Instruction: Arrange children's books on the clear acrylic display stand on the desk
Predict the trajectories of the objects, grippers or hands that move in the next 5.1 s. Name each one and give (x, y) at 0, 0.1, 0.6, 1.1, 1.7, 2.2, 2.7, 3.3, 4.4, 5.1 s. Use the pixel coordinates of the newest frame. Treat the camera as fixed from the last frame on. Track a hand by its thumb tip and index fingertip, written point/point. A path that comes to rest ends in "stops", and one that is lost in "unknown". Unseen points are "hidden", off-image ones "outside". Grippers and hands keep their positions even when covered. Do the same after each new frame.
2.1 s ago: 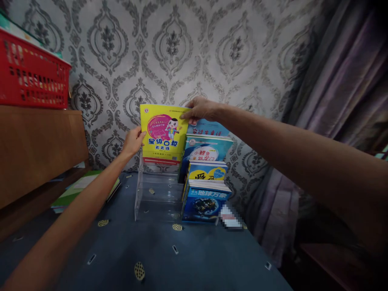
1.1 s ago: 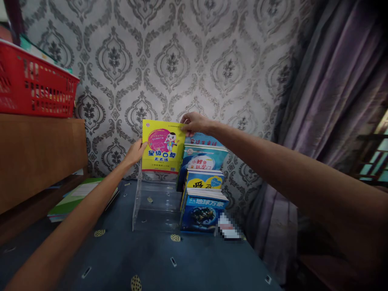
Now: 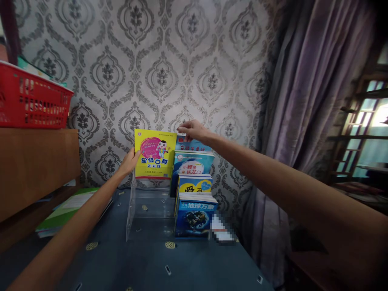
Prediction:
green picture puzzle book: (68, 209) (68, 209) (68, 209) (68, 209) (68, 209) (68, 209) (68, 209) (68, 209) (73, 216) (59, 253)
left hand: (141, 151)/(139, 153) (141, 151)/(139, 153) (140, 153)/(140, 154) (140, 152)/(140, 154) (140, 152)/(141, 154) (139, 150)/(140, 154) (131, 152)/(135, 156) (101, 215)/(99, 205) (65, 243)/(81, 223) outside/(62, 275)
right hand: (178, 129)/(176, 132) (176, 134)/(174, 133) (177, 136)/(169, 136) (176, 136)/(168, 134) (176, 133)/(171, 136) (180, 126)/(177, 132) (168, 174)/(166, 179) (158, 280)/(152, 290) (152, 279)/outside (153, 280)/outside

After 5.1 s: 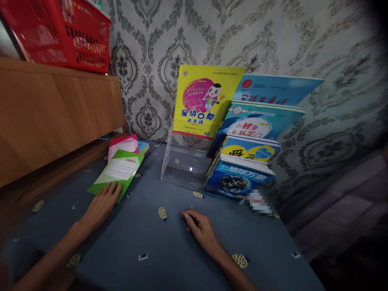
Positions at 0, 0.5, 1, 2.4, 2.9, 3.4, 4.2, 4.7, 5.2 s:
green picture puzzle book: (118, 173) (113, 198) (115, 208) (115, 208) (116, 211) (166, 234) (213, 240) (209, 237) (207, 239)
left hand: (105, 199)/(122, 186) (81, 234)/(110, 215) unknown
right hand: (183, 212)/(179, 220) (184, 213)/(179, 220) (184, 213)/(180, 220) (184, 213)/(179, 219) (184, 214)/(180, 220) (176, 242)/(170, 242) (170, 247)/(163, 237) (195, 232)/(191, 215) (215, 228)/(210, 214)

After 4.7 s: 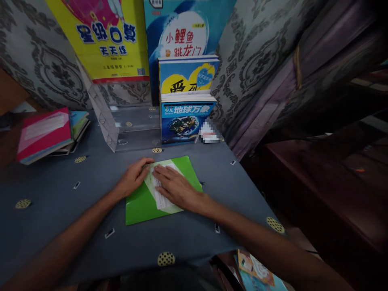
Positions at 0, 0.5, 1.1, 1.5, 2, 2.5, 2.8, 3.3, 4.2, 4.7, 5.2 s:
green picture puzzle book: (162, 188) (164, 189) (162, 189) (160, 189) (165, 190) (166, 188) (166, 189) (158, 189) (156, 190) (164, 193) (170, 194)
left hand: (150, 167)/(154, 162) (155, 177)/(160, 171) (134, 179)/(140, 174) (135, 179)/(140, 174) (145, 181)/(153, 176) (180, 201)/(201, 200) (165, 212)/(185, 209) (140, 225)/(154, 212) (137, 230)/(153, 215) (174, 201)/(179, 192) (193, 209)/(205, 203)
right hand: (156, 187)/(151, 173) (175, 173)/(170, 163) (171, 174)/(166, 164) (163, 179)/(160, 167) (186, 167)/(174, 162) (184, 169)/(174, 162) (183, 169)/(174, 163) (158, 187)/(146, 185) (148, 175)/(140, 169) (182, 151)/(174, 150) (180, 152)/(173, 153)

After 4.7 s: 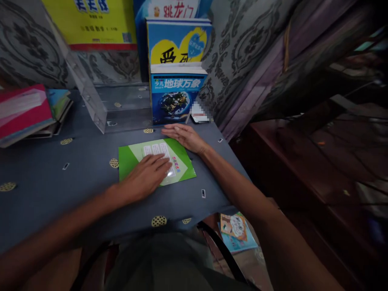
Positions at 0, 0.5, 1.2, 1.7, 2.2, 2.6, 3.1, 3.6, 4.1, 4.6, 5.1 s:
left hand: (166, 173)/(171, 166) (184, 179)/(194, 174) (143, 153)/(147, 147) (133, 168)/(130, 170) (152, 146)/(154, 143) (154, 147)/(155, 144) (152, 146)/(155, 142) (137, 145)/(133, 144) (138, 145)/(134, 143) (131, 148)/(134, 144) (128, 148)/(133, 141)
right hand: (173, 127)/(165, 127) (172, 127)/(164, 130) (190, 170)/(190, 179) (172, 151)/(168, 151) (170, 139)/(161, 137) (182, 165)/(171, 164) (182, 198)/(176, 192) (188, 160)/(180, 160) (181, 190)/(170, 185) (149, 171)/(140, 165) (140, 142)/(132, 139)

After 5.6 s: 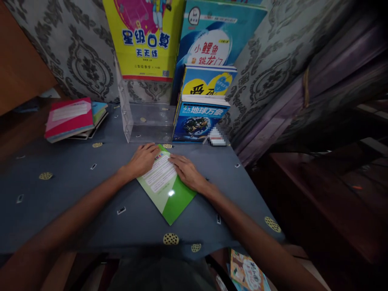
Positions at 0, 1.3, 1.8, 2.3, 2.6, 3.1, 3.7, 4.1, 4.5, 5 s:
green picture puzzle book: (166, 181) (166, 179) (167, 180) (169, 181) (169, 186) (161, 197) (155, 198) (134, 203) (122, 194) (152, 183)
left hand: (153, 156)/(160, 152) (129, 169)/(138, 165) (132, 173)/(137, 171) (146, 192)/(151, 174) (150, 192)/(152, 175) (158, 188)/(149, 181) (157, 193)/(151, 182) (152, 192)/(155, 195) (128, 178)/(138, 170) (136, 172)/(138, 161)
right hand: (174, 166)/(166, 160) (148, 212)/(141, 198) (178, 216)/(165, 205) (184, 181)/(181, 170) (186, 177)/(183, 164) (177, 176)/(184, 183) (182, 185)/(183, 191) (143, 188)/(150, 189) (147, 167)/(154, 154) (167, 159)/(165, 159)

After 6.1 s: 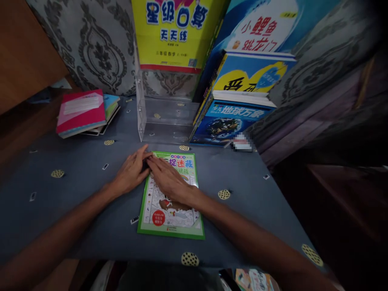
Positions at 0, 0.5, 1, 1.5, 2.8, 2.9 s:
left hand: (149, 168)/(149, 145) (152, 168)/(150, 147) (151, 168)/(151, 149) (151, 168)/(153, 152) (151, 169)/(154, 158) (151, 169)/(155, 160)
right hand: (153, 175)/(144, 162) (191, 165)/(182, 153) (193, 168)/(183, 157) (197, 202)/(185, 185) (194, 258)/(183, 230) (196, 253)/(185, 227)

